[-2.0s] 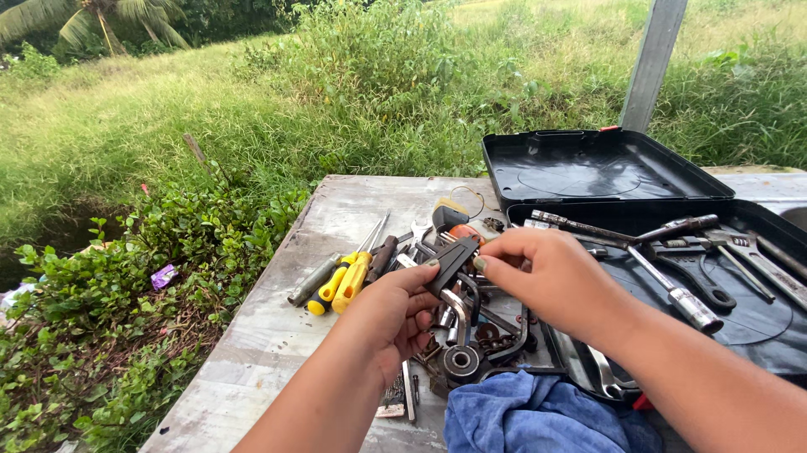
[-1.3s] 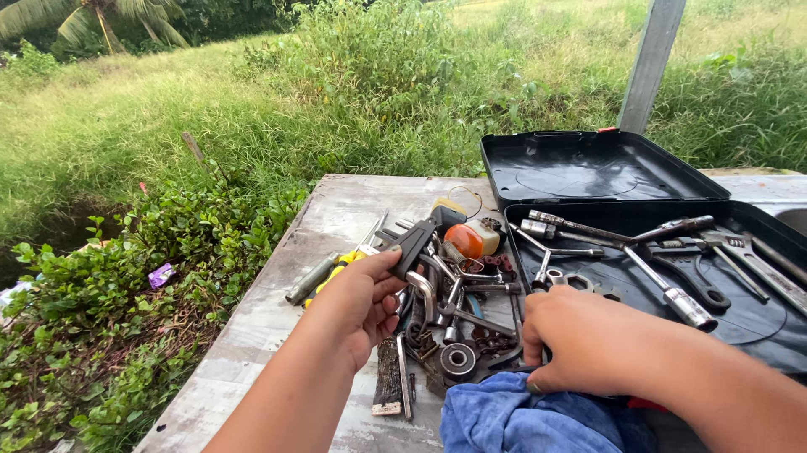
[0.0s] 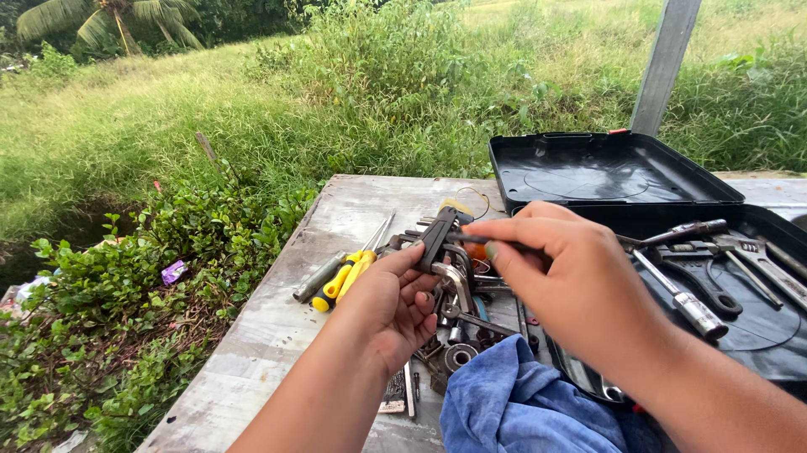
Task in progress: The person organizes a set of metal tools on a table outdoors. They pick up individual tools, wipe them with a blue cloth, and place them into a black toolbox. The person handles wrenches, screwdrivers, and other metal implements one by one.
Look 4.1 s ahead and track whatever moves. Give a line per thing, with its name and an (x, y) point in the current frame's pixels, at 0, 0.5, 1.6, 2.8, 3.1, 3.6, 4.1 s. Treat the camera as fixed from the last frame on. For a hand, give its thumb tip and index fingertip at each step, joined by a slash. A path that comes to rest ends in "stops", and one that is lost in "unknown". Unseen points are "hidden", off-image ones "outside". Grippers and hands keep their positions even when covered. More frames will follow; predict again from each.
black hex key holder with keys: (436, 238) (453, 249) (444, 228) (438, 233) (448, 235) (416, 238) (420, 230)
long black hex key: (485, 240) hidden (468, 239) (471, 232) (477, 224) (502, 233) (507, 245)
left hand: (417, 247)/(424, 267) (438, 252)/(441, 270) (422, 237)/(432, 254) (415, 240)/(424, 257) (429, 240)/(431, 259) (398, 246)/(420, 260) (400, 238)/(418, 252)
right hand: (498, 253)/(473, 232) (480, 260)/(465, 225) (502, 257)/(484, 251) (475, 266)/(461, 249) (480, 257)/(468, 248) (507, 251)/(525, 261) (515, 248)/(556, 263)

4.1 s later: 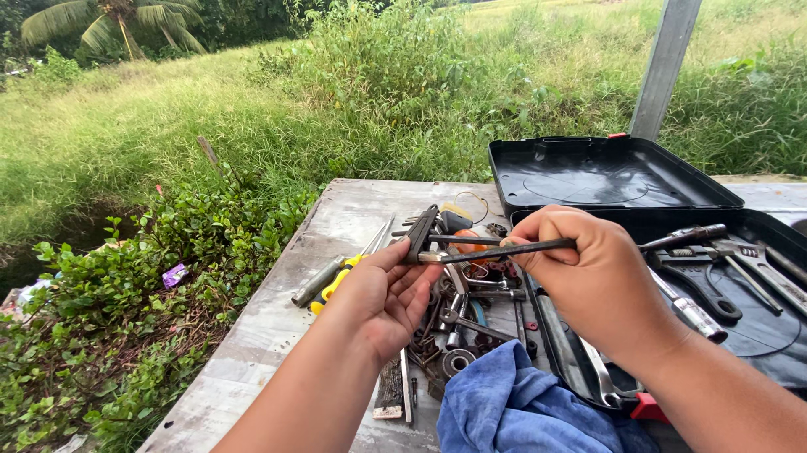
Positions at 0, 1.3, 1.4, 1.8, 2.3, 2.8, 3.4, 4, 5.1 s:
black hex key holder with keys: (420, 234) (428, 228) (436, 231) (440, 234) (449, 236) (448, 230) (454, 241) (425, 260) (345, 258)
long black hex key: (507, 250) (472, 248) (474, 247) (468, 253) (463, 251) (452, 257) (464, 258) hidden hidden
blue cloth: (523, 405) (523, 405) (523, 405) (523, 405) (523, 405) (523, 405) (523, 405) (523, 405) outside
left hand: (400, 242)/(418, 256) (409, 238)/(427, 253) (414, 240)/(431, 253) (419, 242)/(438, 258) (428, 244)/(440, 265) (423, 237)/(424, 267) (428, 241)/(421, 270) (402, 263)/(390, 289) (322, 263)/(315, 288)
right hand: (516, 253)/(557, 269) (527, 249)/(510, 264) (524, 243)/(509, 263) (495, 238)/(460, 258) (504, 258)/(482, 275) (464, 295)/(461, 319) (492, 262)/(477, 272) (465, 269)/(460, 272) outside/(484, 444)

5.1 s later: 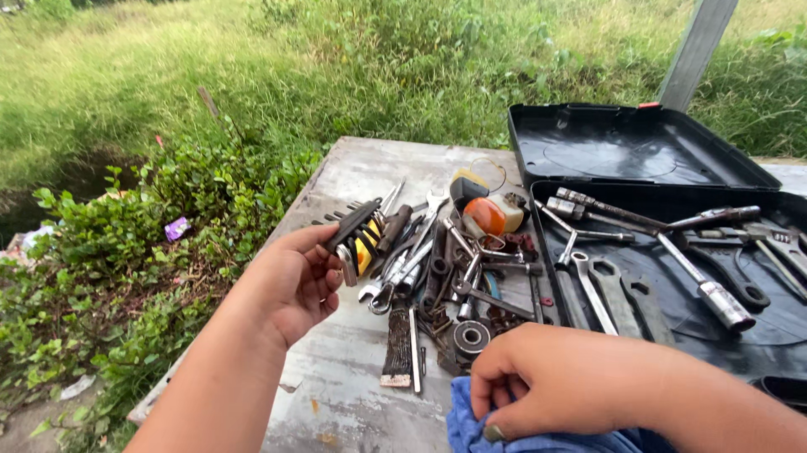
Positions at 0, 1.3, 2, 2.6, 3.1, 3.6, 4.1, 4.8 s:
black hex key holder with keys: (354, 223) (374, 229) (355, 230) (347, 231) (341, 226) (342, 225) (335, 230) (340, 235)
blue cloth: (523, 428) (529, 387) stops
silver combination wrench: (401, 271) (401, 271) (401, 271) (406, 292) (397, 289) stops
left hand: (330, 227)/(323, 253) (353, 232)/(347, 254) (334, 232)/(330, 254) (325, 236)/(323, 260) (320, 230)/(317, 254) (322, 228)/(321, 250) (316, 233)/(310, 255) (323, 232)/(333, 237)
right hand: (508, 433)/(495, 417) (549, 250)/(533, 236) (479, 285)/(455, 276) (452, 264)/(424, 257) (443, 276)/(388, 257) (452, 273)/(403, 269) (497, 268)/(449, 257) (496, 246)/(474, 242)

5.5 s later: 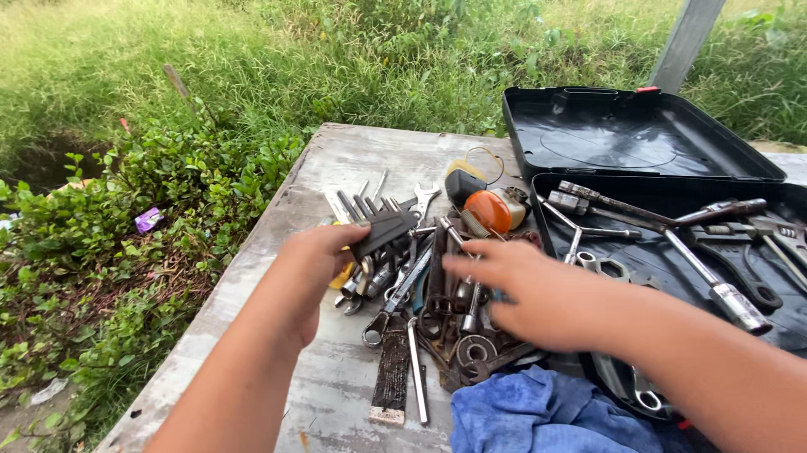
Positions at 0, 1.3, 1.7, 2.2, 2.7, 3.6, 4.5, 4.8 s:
black hex key holder with keys: (382, 233) (417, 215) (440, 203) (456, 196) (453, 201) (447, 207) (449, 215) (450, 213)
silver hex key: hidden (555, 148) (513, 186) (507, 207) (506, 198) (491, 219) (504, 231) (511, 209)
left hand: (360, 228)/(364, 240) (390, 220)/(401, 243) (414, 208)/(428, 230) (426, 203)/(442, 226) (427, 210)/(443, 231) (418, 218)/(437, 242) (422, 223)/(441, 244) (423, 222)/(438, 249)
right hand: (503, 309)/(451, 256) (564, 159)/(552, 141) (581, 221)/(562, 201) (563, 237)/(542, 206) (549, 226)/(527, 207) (519, 255)/(506, 231) (537, 250)/(524, 231) (549, 222)/(531, 206)

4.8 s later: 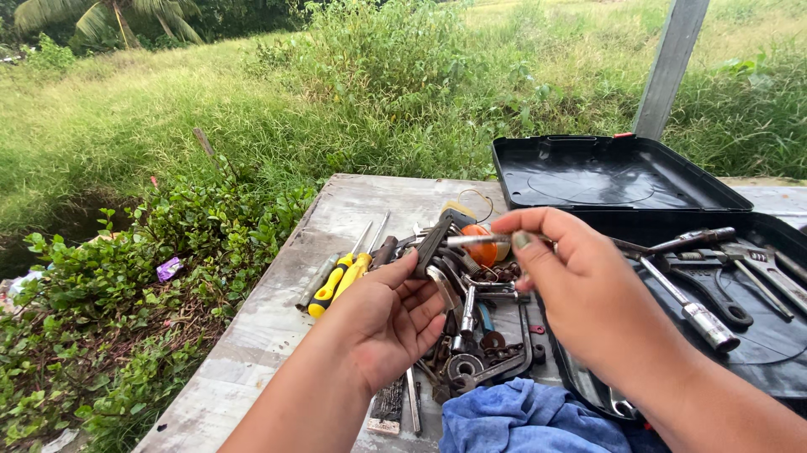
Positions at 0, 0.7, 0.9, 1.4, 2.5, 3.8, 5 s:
black hex key holder with keys: (431, 245) (412, 233) (375, 232) (369, 247) (386, 247) (438, 247) (443, 247)
long black hex key: hidden hidden (445, 236) (452, 333) hidden (456, 260) hidden
silver hex key: (479, 239) (487, 278) (527, 255) (505, 345) (508, 388) (489, 337) (499, 292)
left hand: (408, 254)/(422, 277) (390, 244)/(409, 268) (359, 243)/(376, 260) (355, 258)/(370, 273) (367, 259)/(382, 278) (413, 256)/(425, 283) (414, 252)/(420, 278)
right hand: (510, 248)/(496, 236) (480, 293)/(466, 285) (517, 268)/(504, 261) (514, 349)/(496, 334) (472, 346)/(485, 349) (460, 279)/(483, 299) (491, 265)/(476, 273)

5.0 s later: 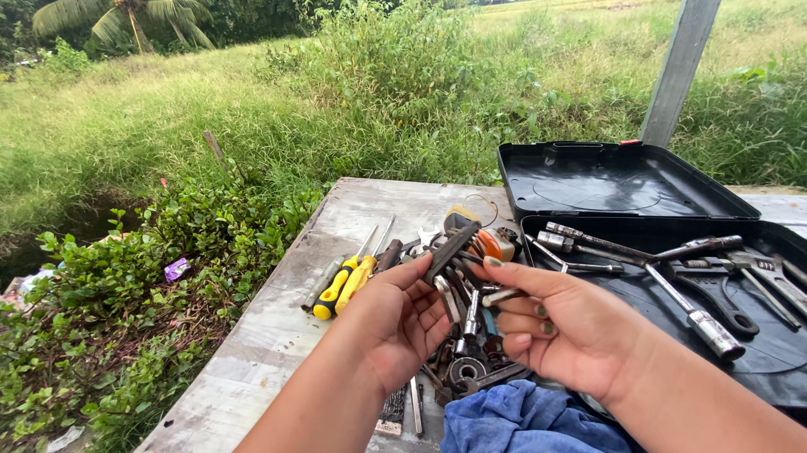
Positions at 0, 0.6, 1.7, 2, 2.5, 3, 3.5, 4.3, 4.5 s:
black hex key holder with keys: (450, 250) (417, 237) (418, 229) (416, 230) (411, 233) (450, 246) (364, 233) (546, 329) (563, 329)
silver hex key: (504, 296) (531, 287) (514, 301) (503, 321) (513, 294) (491, 313) (463, 343) hidden hidden
smaller black hex key: (472, 258) (479, 230) (466, 230) (458, 247) (451, 237) hidden hidden hidden hidden
left hand: (421, 255)/(426, 281) (392, 249)/(404, 266) (395, 240)/(408, 258) (395, 242)/(409, 258) (389, 243)/(403, 261) (423, 253)/(427, 276) (340, 239)/(345, 261) (556, 351)/(561, 362) (560, 350)/(553, 361)
right hand: (497, 269)/(482, 276) (533, 240)/(525, 243) (518, 254)/(511, 257) (503, 262)/(485, 261) (508, 251)/(503, 266) (491, 263)/(500, 282) (483, 356)/(478, 343) (594, 321)/(569, 323) (612, 327)/(581, 320)

